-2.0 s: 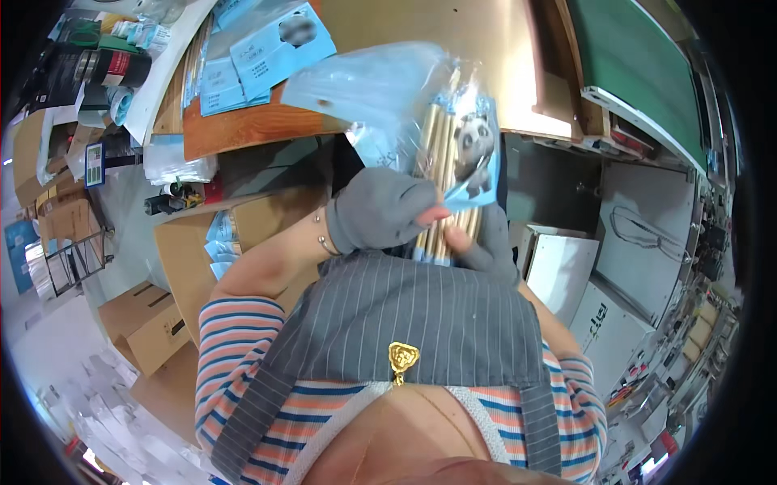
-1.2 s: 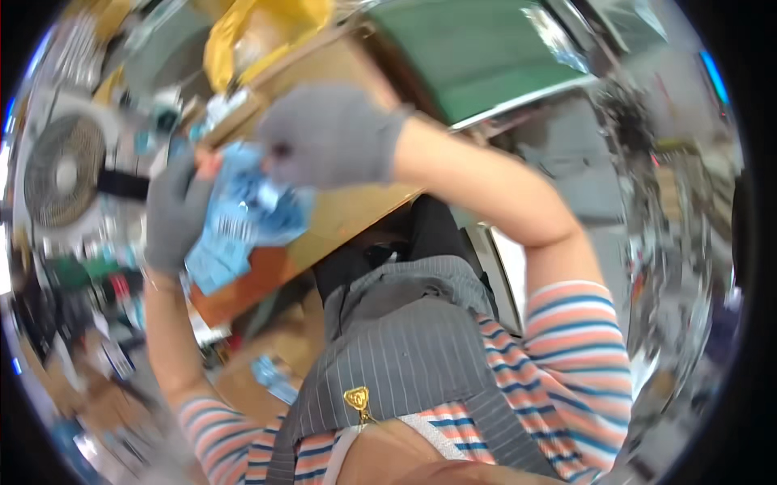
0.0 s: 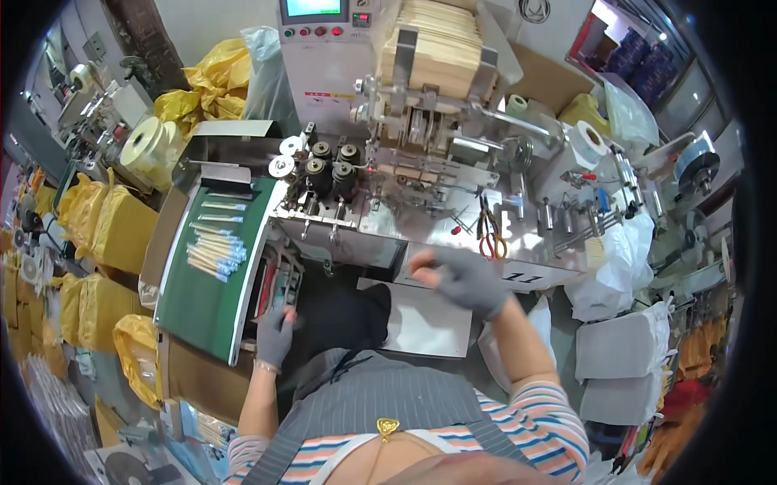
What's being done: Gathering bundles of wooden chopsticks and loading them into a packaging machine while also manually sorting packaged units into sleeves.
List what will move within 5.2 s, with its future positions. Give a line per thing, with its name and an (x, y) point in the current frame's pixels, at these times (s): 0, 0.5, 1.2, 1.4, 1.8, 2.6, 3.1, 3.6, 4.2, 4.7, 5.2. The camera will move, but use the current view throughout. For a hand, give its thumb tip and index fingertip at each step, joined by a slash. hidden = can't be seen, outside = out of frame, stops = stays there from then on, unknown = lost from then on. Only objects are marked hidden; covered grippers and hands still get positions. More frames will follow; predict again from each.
stack of bare wooden chopsticks: (435, 46) (435, 46) (429, 49) (435, 53) (436, 35) (430, 97) (432, 47) (429, 46) (428, 102) (432, 58) (434, 50)
left hand: (292, 318)/(294, 317) (308, 201)/(312, 201) (344, 64)/(340, 60) (389, 37)/(378, 27) (381, 53)/(374, 42) (365, 55)/(366, 40) (369, 57)/(368, 43) (366, 61)/(365, 46) (363, 60)/(363, 48) (368, 60)/(367, 45) (367, 53)/(367, 40)
right hand: (421, 277)/(416, 267) (527, 69)/(519, 76) (440, 39)/(449, 32) (404, 48)/(417, 36) (408, 72)/(417, 57) (416, 21)/(429, 16) (405, 47)/(425, 46) (431, 24)/(445, 35) (413, 6)/(425, 20) (404, 25)/(424, 33) (427, 80)/(410, 38)

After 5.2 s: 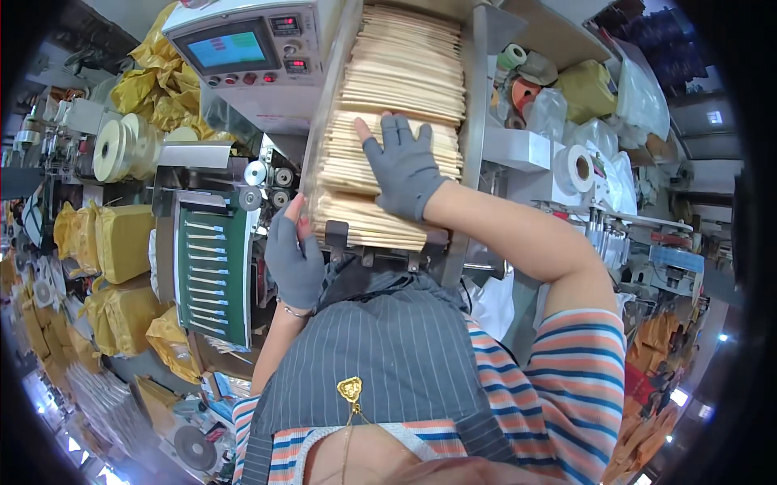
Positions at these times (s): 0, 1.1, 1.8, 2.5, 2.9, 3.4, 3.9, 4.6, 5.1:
stack of bare wooden chopsticks: (395, 133) (389, 147) (393, 132) (391, 136) (389, 132) (389, 133) (397, 132) (389, 153) (393, 161)
few bare wooden chopsticks: hidden hidden hidden (277, 239) (272, 236) (256, 212) (234, 255) (268, 221) (270, 217)
left hand: (302, 219)/(300, 195) (301, 222)/(299, 196) (310, 218)/(306, 188) (290, 222)/(305, 202) (278, 220)/(295, 203) (264, 181)/(281, 160) (228, 236)/(235, 222) (280, 216)/(285, 207) (280, 217)/(284, 210)
right hand: (380, 189)/(363, 121) (452, 6)/(449, 14) (361, 160)/(366, 156) (306, 141)/(304, 132) (427, 47)/(428, 46) (376, 60)/(366, 60) (382, 218)/(338, 154) (416, 43)/outside (401, 19)/outside

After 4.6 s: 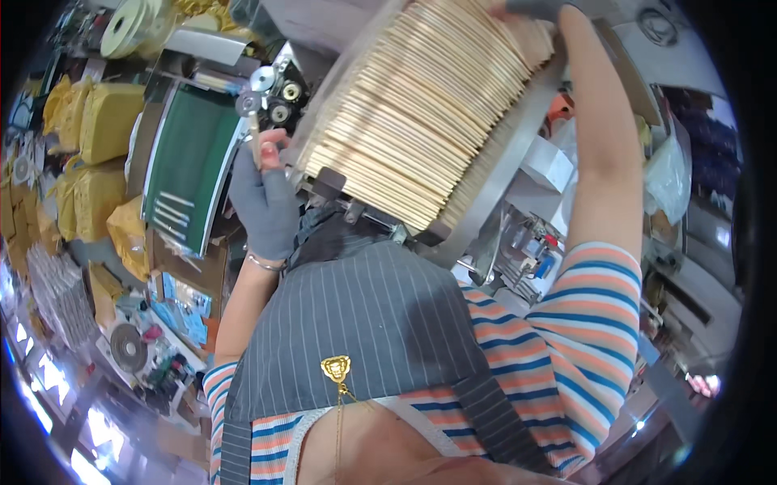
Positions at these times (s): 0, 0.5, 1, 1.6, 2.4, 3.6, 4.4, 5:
stack of bare wooden chopsticks: (419, 109) (419, 118) (425, 103) (427, 109) (423, 113) (430, 104) (371, 202) hidden
few bare wooden chopsticks: (256, 143) (260, 138) (271, 130) (275, 137) (267, 152) (195, 220) (237, 307) (233, 333)
left hand: (271, 142)/(281, 132) (271, 143)/(279, 134) (279, 138)/(287, 126) (279, 146)/(286, 130) (274, 157)/(278, 138) (205, 223)/(212, 205) (230, 304)/(241, 294) (231, 331)/(239, 325)
right hand: (503, 15)/outside outside (415, 40)/(466, 18) (464, 80)/(473, 79) outside (385, 163)/(396, 74) (268, 274)/(259, 257) (187, 260)/(178, 234)

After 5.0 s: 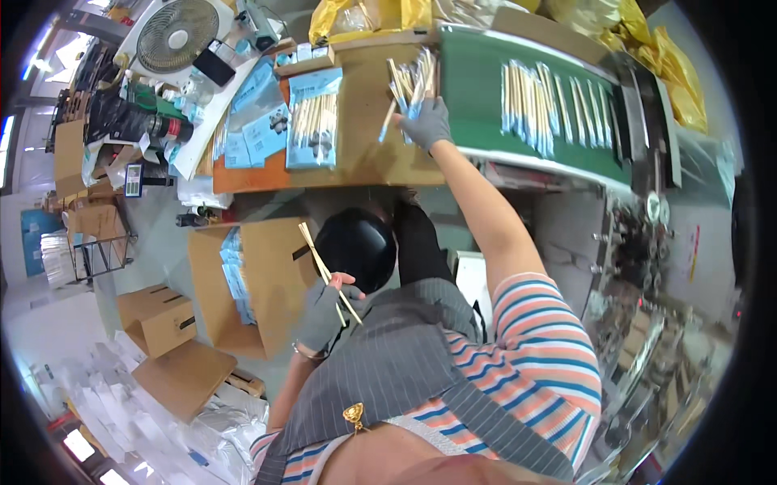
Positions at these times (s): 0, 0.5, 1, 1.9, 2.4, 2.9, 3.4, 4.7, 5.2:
bundle of wrapped chopsticks: (413, 87) (422, 101) (411, 100) (373, 147) (377, 134) (354, 209) (343, 213) (354, 165) (322, 120)
blue panda packaging bag: hidden hidden hidden (267, 134) (267, 134) (261, 128) (266, 128) (329, 178) (303, 141)
left hand: (336, 272)/(352, 279) (367, 56)/(353, 56) (406, 91)/(405, 106) (375, 167)/(372, 146) (380, 162)/(384, 132) (291, 137)/(284, 140) (266, 128)/(265, 131) (305, 142)/(310, 130) (308, 163)/(309, 146)
right hand: (396, 118)/(433, 93) (412, 96)/(447, 92) (405, 100)/(427, 102) (375, 157)/(376, 146) (353, 151)/(370, 112) (345, 166)/(345, 172) (330, 173)/(326, 170) (360, 144)/(363, 137) (354, 153)/(358, 150)

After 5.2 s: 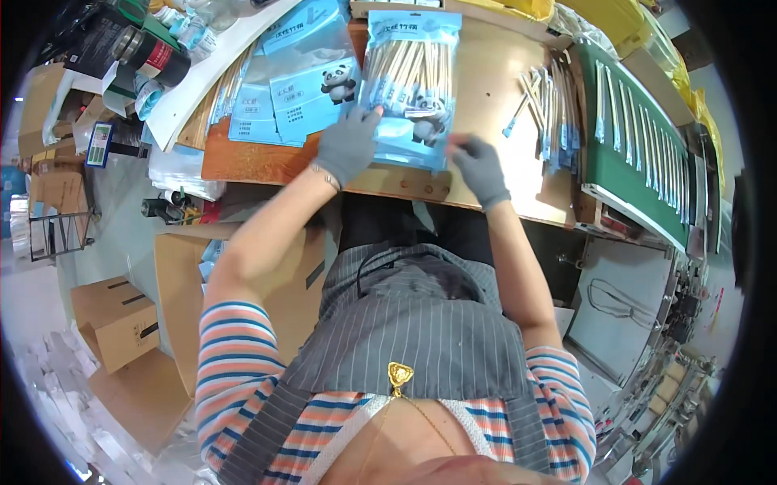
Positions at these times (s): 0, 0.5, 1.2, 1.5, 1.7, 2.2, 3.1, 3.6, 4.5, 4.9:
blue panda bag of chopsticks: (432, 96) (462, 99) (442, 133) (266, 263) (178, 282) hidden hidden hidden hidden hidden
bundle of wrapped chopsticks: (410, 79) (424, 145) (406, 195) (239, 264) (191, 315) hidden hidden hidden hidden hidden
blue panda packaging bag: (409, 92) (408, 144) (384, 234) (218, 338) (185, 356) hidden hidden hidden hidden hidden
bundle of wrapped chopsticks: (554, 112) (554, 112) (554, 112) (554, 112) (554, 112) (554, 112) (504, 99) (503, 105) (485, 94) (450, 232)
left hand: (370, 139)/(379, 113) (384, 183)/(370, 161) (412, 236)/(400, 205) (252, 304)/(267, 283) (202, 333)/(213, 302) (242, 302)/(244, 307) (477, 109)/(461, 82) (493, 104)/(475, 83) (489, 121)/(483, 71) (441, 189)/(451, 184)
right hand: (451, 140)/(451, 137) (454, 169)/(451, 173) (450, 233)/(445, 224) (296, 275)/(293, 258) (240, 316)/(243, 305) (418, 204)/(416, 198) (617, 101)/(628, 109) (553, 94)/(574, 94) (484, 100)/(502, 50) (448, 162)/(433, 167)

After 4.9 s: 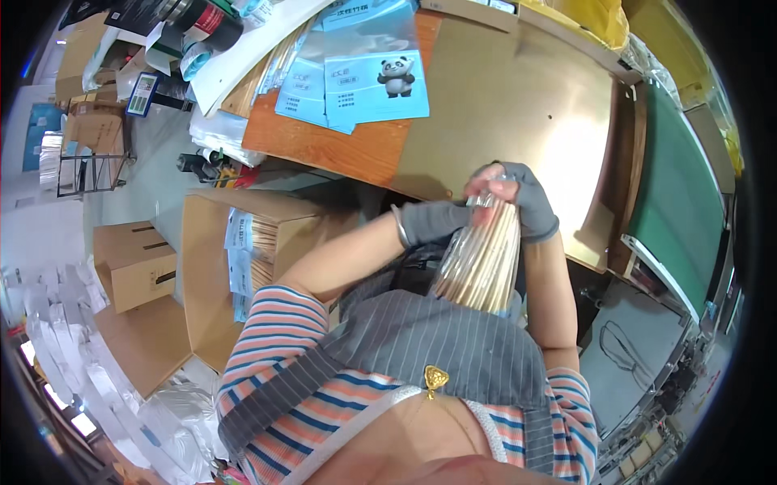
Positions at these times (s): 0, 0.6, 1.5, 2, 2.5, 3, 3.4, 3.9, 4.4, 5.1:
bundle of wrapped chopsticks: (482, 252) (472, 261) (469, 256) (479, 248) (544, 81) (526, 97) stops
blue panda packaging bag: (373, 61) (373, 59) (457, 101) (481, 168) (546, 81) (535, 106) stops
left hand: (483, 210)/(493, 203) (371, 93)/(358, 89) (458, 126)/(453, 120) (470, 257)/(475, 248) (562, 12)/(544, 7) (452, 227)/(447, 212) (595, 368)/(593, 353) unknown
right hand: (496, 185)/(479, 186) (502, 186)/(492, 198) (483, 186)/(465, 149) (497, 254)/(488, 242) (638, 101)/(641, 86) (610, 415)/(619, 398) outside unknown

